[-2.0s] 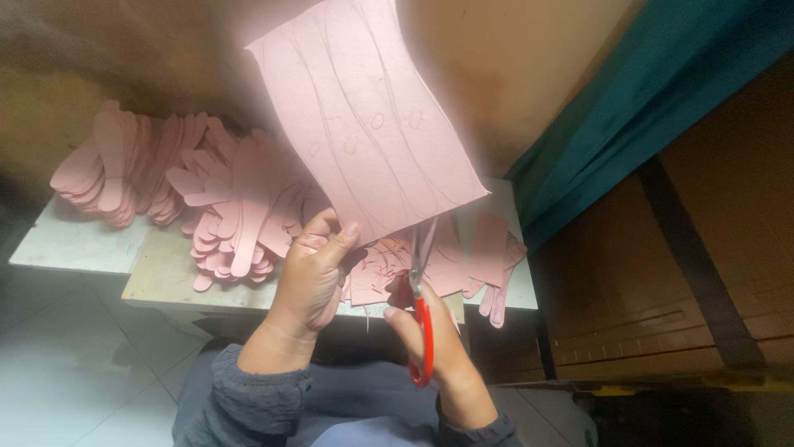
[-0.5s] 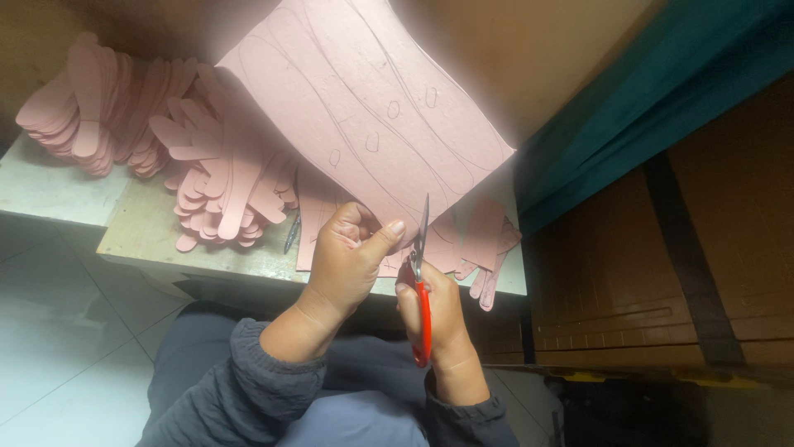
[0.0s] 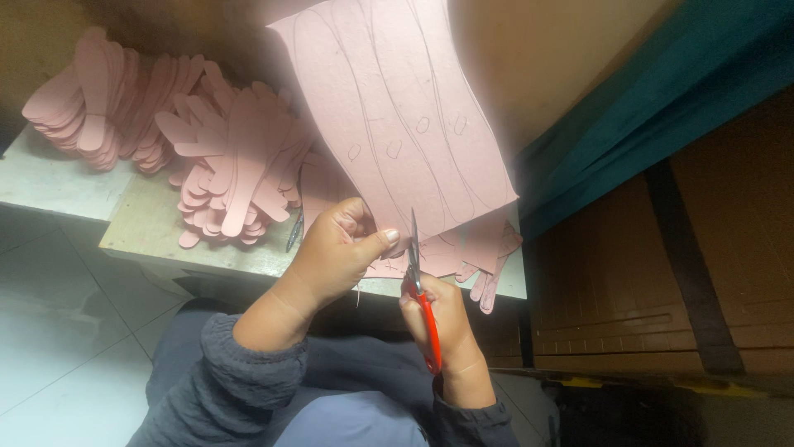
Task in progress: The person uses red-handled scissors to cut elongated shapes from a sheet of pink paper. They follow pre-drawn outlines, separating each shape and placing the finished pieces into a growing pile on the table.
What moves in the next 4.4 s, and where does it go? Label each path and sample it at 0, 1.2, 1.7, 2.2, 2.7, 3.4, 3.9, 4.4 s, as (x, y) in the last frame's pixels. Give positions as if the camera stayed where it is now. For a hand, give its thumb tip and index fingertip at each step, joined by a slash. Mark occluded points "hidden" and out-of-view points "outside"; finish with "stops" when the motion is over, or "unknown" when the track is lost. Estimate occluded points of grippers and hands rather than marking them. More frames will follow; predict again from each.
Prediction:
red-handled scissors: (417, 288) (407, 299) (407, 303) (405, 301) (397, 307) stops
pink paper sheet with outlines: (395, 124) (400, 132) (430, 154) (417, 154) (402, 166) (406, 186) stops
left hand: (392, 234)/(396, 222) (373, 229)/(376, 237) (388, 245)/(402, 244) (385, 242)/(399, 242) (365, 213)/(363, 224) (362, 226)/(353, 241) (368, 232)/(362, 244) (367, 232)/(369, 236)
right hand: (407, 298)/(407, 302) (395, 311)/(397, 316) (392, 316)/(390, 324) (395, 311)/(395, 322) (383, 320)/(382, 326) (383, 319)/(374, 333) (383, 322)/(378, 335) (384, 320)/(383, 335)

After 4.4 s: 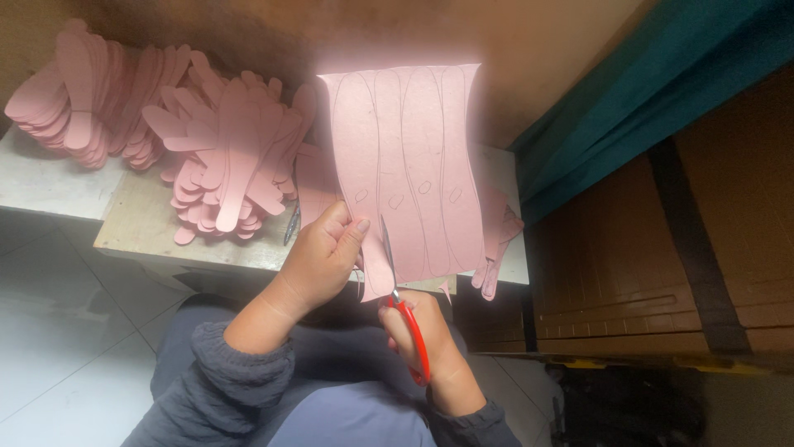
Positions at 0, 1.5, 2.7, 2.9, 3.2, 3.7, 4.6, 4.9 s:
red-handled scissors: (398, 302) (417, 323) (435, 341) (436, 341) (420, 337) (418, 310) (402, 303) (405, 302)
pink paper sheet with outlines: (406, 176) (403, 189) (410, 199) (409, 199) (405, 195) (336, 158) (395, 197) (400, 193)
left hand: (365, 223)/(367, 227) (368, 233)/(377, 220) (365, 234)/(376, 212) (365, 232)/(373, 214) (360, 228)/(368, 215) (297, 192)/(300, 188) (351, 227)/(342, 236) (351, 231)/(360, 234)
right hand: (386, 310)/(386, 326) (388, 303)/(381, 312) (379, 286)/(379, 296) (371, 262)/(373, 273) (371, 285)/(370, 295) (396, 337)/(406, 341) (402, 318)/(390, 324) (384, 308)/(374, 314)

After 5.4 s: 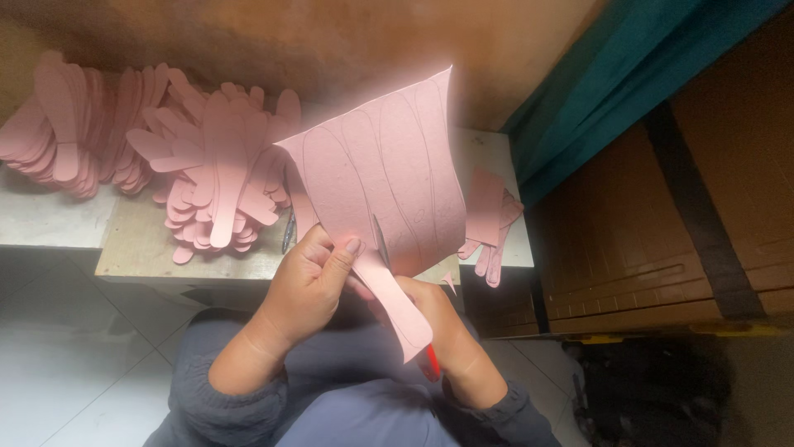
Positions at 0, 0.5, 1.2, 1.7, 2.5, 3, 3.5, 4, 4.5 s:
red-handled scissors: (431, 356) (423, 358) (438, 364) (448, 374) (433, 378) (386, 259) (375, 254) (394, 252) (395, 250)
pink paper sheet with outlines: (382, 180) (377, 186) (375, 197) (386, 202) (376, 203) (382, 210) (382, 214) (399, 217) (401, 221)
left hand: (353, 244)/(362, 245) (345, 240)/(355, 249) (335, 234)/(349, 239) (350, 243)/(364, 245) (317, 205)/(327, 214) (329, 221)/(336, 219) (323, 218)/(329, 197) (350, 233)/(355, 234) (353, 231)/(358, 234)
right hand: (377, 304)/(365, 293) (372, 310)/(359, 293) (384, 315)/(374, 313) (391, 314)/(389, 320) (385, 324)/(386, 330) (382, 323)/(383, 330) (382, 323)/(384, 328) (388, 322)/(389, 335) (377, 266)/(379, 275)

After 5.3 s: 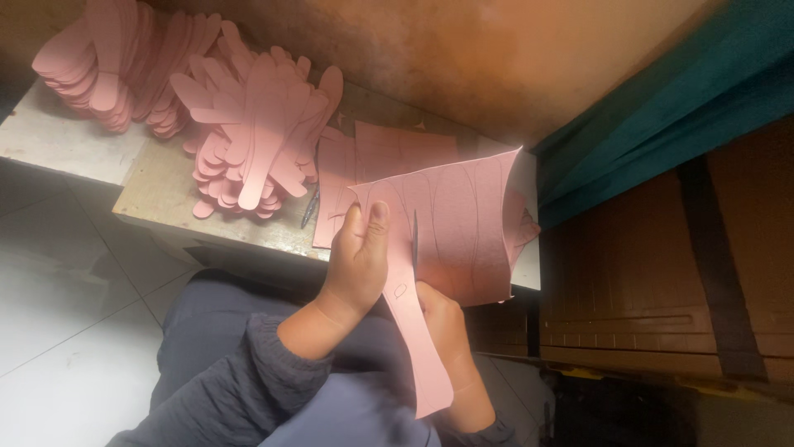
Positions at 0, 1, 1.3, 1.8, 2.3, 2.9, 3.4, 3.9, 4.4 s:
red-handled scissors: (416, 238) (414, 288) (419, 251) (419, 224) (412, 242) (418, 248) (425, 248) stops
pink paper sheet with outlines: (449, 226) (442, 227) (448, 196) (447, 171) (441, 194) (444, 203) (456, 209) (460, 210) (465, 217)
left hand: (382, 209)/(381, 230) (385, 196)/(378, 204) (395, 170)/(383, 184) (391, 139)/(378, 158) (386, 167)/(373, 183) (391, 175)/(377, 194) (406, 196)/(393, 210) (405, 196)/(393, 209) (411, 202)/(409, 212)
right hand: (392, 303)/(399, 304) (396, 295)/(390, 303) (394, 257)/(399, 261) (400, 228)/(396, 238) (394, 244)/(389, 253) (407, 249)/(397, 261) (408, 247)/(403, 251) (407, 248)/(405, 266) (420, 252)/(415, 267)

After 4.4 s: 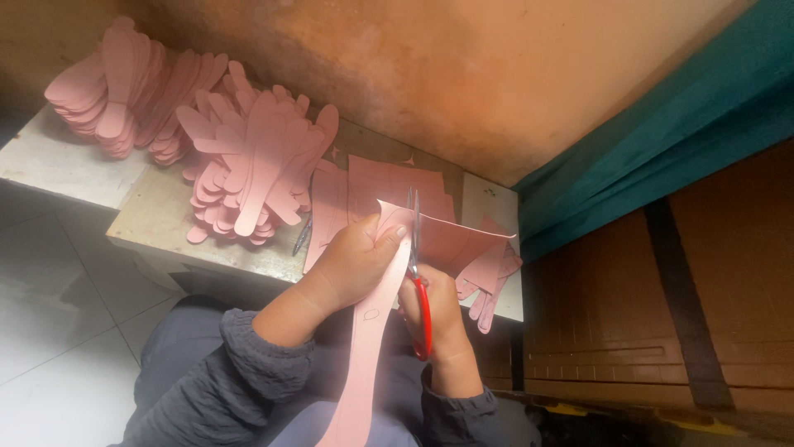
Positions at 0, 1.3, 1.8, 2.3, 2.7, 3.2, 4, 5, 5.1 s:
red-handled scissors: (417, 276) (423, 264) (415, 234) (436, 227) (449, 249) (397, 266) (400, 268) (401, 280) (400, 280)
pink paper sheet with outlines: (453, 246) (441, 228) (441, 237) stops
elongated pink paper cutout: hidden (335, 300) (313, 317) (357, 158) (379, 171) (319, 149) (299, 162) (312, 148) (314, 148)
left hand: (400, 231)/(398, 242) (394, 233)/(386, 238) (388, 279)/(400, 271) (360, 193)/(372, 206) (387, 222)/(396, 217) (378, 209)/(370, 200) (384, 221)/(371, 197) (376, 225)/(368, 203) (374, 224)/(368, 204)
right hand: (408, 281)/(403, 295) (408, 270)/(413, 283) (400, 250)/(398, 254) (400, 224)/(410, 225) (406, 246)/(416, 244) (370, 275)/(368, 264) (382, 277)/(383, 279) (390, 292)/(389, 301) (389, 292)/(388, 301)

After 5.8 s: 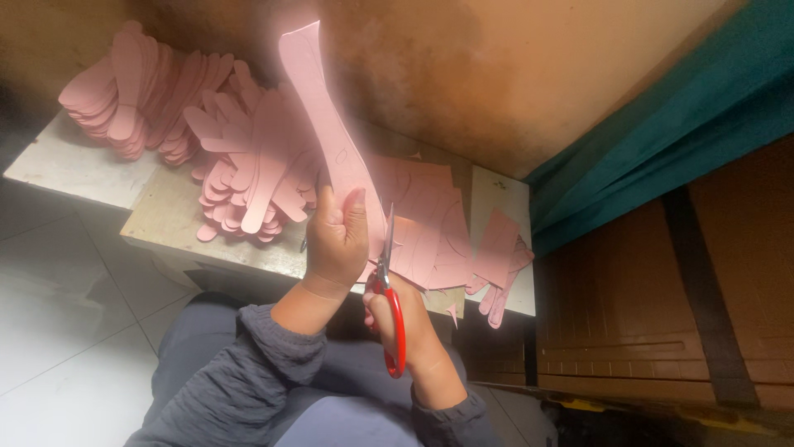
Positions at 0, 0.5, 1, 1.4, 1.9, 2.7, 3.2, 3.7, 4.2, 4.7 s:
red-handled scissors: (385, 282) (384, 281) (388, 280) (391, 279) (388, 275) (405, 271) (405, 282) (392, 290) (390, 293) (395, 346)
elongated pink paper cutout: (337, 149) (335, 147) (350, 155) (360, 160) (357, 168) (361, 212) (365, 268) (369, 298) (373, 313) (373, 315)
left hand: (362, 195)/(352, 206) (358, 193)/(349, 204) (369, 201)/(362, 210) (373, 208)/(366, 211) (370, 205)/(366, 210) (352, 197)/(357, 212) (368, 219)/(377, 230) (381, 244)/(398, 235) (373, 230)/(375, 228) (366, 231)/(360, 226)
right hand: (369, 295)/(367, 300) (373, 295)/(372, 308) (377, 294)/(372, 304) (379, 294)/(372, 300) (379, 288)/(373, 302) (376, 291)/(372, 287) (381, 297)/(374, 292) (366, 300)/(371, 286) (373, 303)/(371, 301) (357, 310)/(353, 295)

